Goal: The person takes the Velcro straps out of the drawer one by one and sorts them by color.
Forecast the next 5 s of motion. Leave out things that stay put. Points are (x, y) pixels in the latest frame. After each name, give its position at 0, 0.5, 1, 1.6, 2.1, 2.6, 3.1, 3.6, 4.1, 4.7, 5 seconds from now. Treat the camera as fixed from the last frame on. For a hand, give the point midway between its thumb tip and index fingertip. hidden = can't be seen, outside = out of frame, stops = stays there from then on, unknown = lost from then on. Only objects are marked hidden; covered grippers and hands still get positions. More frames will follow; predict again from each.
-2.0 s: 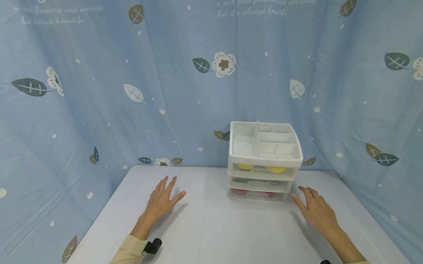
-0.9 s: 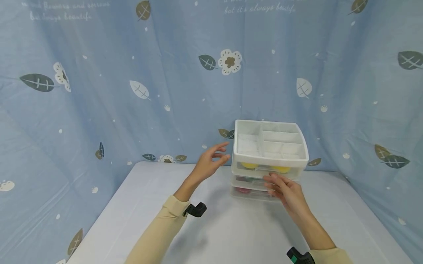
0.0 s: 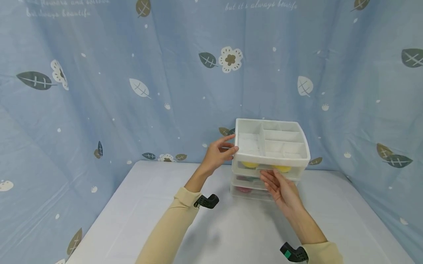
yellow Velcro strap roll: (283, 168) (283, 168) (283, 168) (283, 168) (283, 168) (283, 168) (282, 178) (280, 178) (279, 179) (278, 177) (277, 175)
clear plastic drawer: (268, 169) (268, 169) (269, 177) (271, 185) stops
right hand: (271, 171) (272, 172) (273, 183) (276, 193) (272, 196) (271, 194) (275, 178) (275, 182) (276, 183) (275, 182) (274, 180)

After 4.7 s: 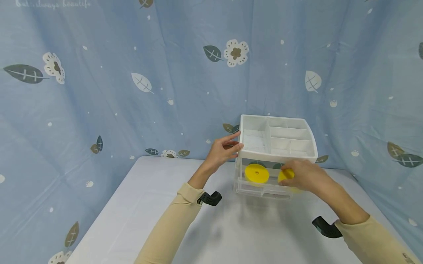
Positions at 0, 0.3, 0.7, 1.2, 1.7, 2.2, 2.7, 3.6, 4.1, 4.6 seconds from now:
yellow Velcro strap roll: (288, 177) (289, 175) (288, 172) (260, 180) (233, 203) (227, 213) (223, 207) (223, 195) stops
right hand: (280, 181) (280, 179) (277, 171) (250, 183) (223, 208) (219, 219) (218, 212) (216, 200) stops

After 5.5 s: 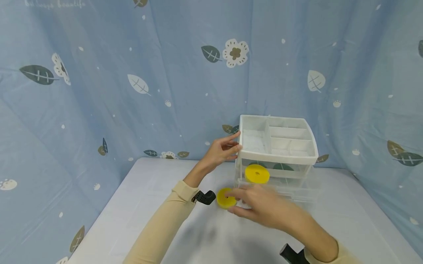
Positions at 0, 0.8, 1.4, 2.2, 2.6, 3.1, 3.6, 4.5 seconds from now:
yellow Velcro strap roll: (257, 174) (257, 174) (253, 175) (254, 175) (254, 175) (255, 174) (254, 171) (242, 185)
right hand: (225, 206) (251, 176) (248, 178) (248, 178) (247, 177) (247, 174) (246, 169) (233, 188)

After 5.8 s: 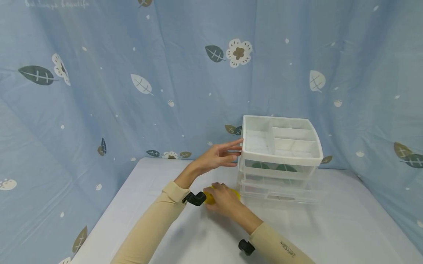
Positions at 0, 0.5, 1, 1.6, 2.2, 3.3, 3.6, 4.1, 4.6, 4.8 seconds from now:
clear plastic drawer: (280, 188) (280, 188) (280, 188) (280, 188) (280, 188) (280, 188) (280, 188) (286, 185) (281, 182) (279, 177)
right hand: (203, 199) (203, 196) (204, 197) (204, 200) (217, 212) (287, 200) (288, 197) (292, 194) (289, 189) (287, 184)

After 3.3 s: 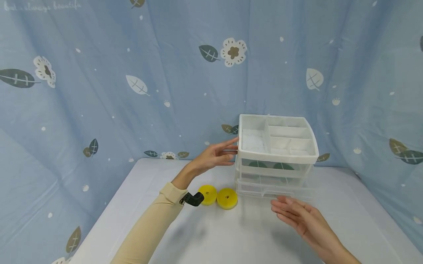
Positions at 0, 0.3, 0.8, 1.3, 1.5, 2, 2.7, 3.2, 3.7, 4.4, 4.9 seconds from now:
yellow Velcro strap roll: (208, 194) (208, 194) (208, 194) (208, 194) (208, 194) (208, 194) (208, 194) (208, 194) (208, 194) (205, 192) (197, 190)
clear plastic drawer: (277, 186) (277, 186) (277, 186) (275, 183) (274, 178) (273, 171) (274, 165) stops
left hand: (234, 149) (234, 149) (234, 149) (234, 149) (233, 149) (234, 148) (234, 149) (232, 156) (237, 191) (233, 200) (225, 194)
right hand: (283, 199) (284, 197) (288, 194) (285, 188) (283, 184) (280, 173) (279, 168) (279, 172) (326, 161) (312, 137) (311, 135)

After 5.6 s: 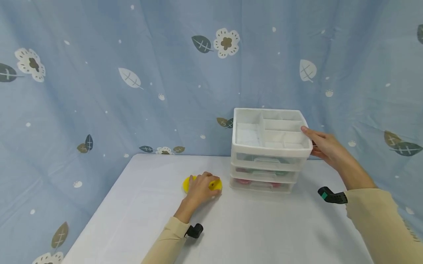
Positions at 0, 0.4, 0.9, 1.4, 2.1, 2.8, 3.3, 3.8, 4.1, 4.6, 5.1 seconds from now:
clear plastic drawer: (265, 174) (265, 174) (265, 174) (265, 175) (270, 196) (271, 199) stops
left hand: (218, 186) (254, 191) (261, 178) (260, 177) (265, 205) (264, 209) (273, 214) (276, 194) (269, 196) stops

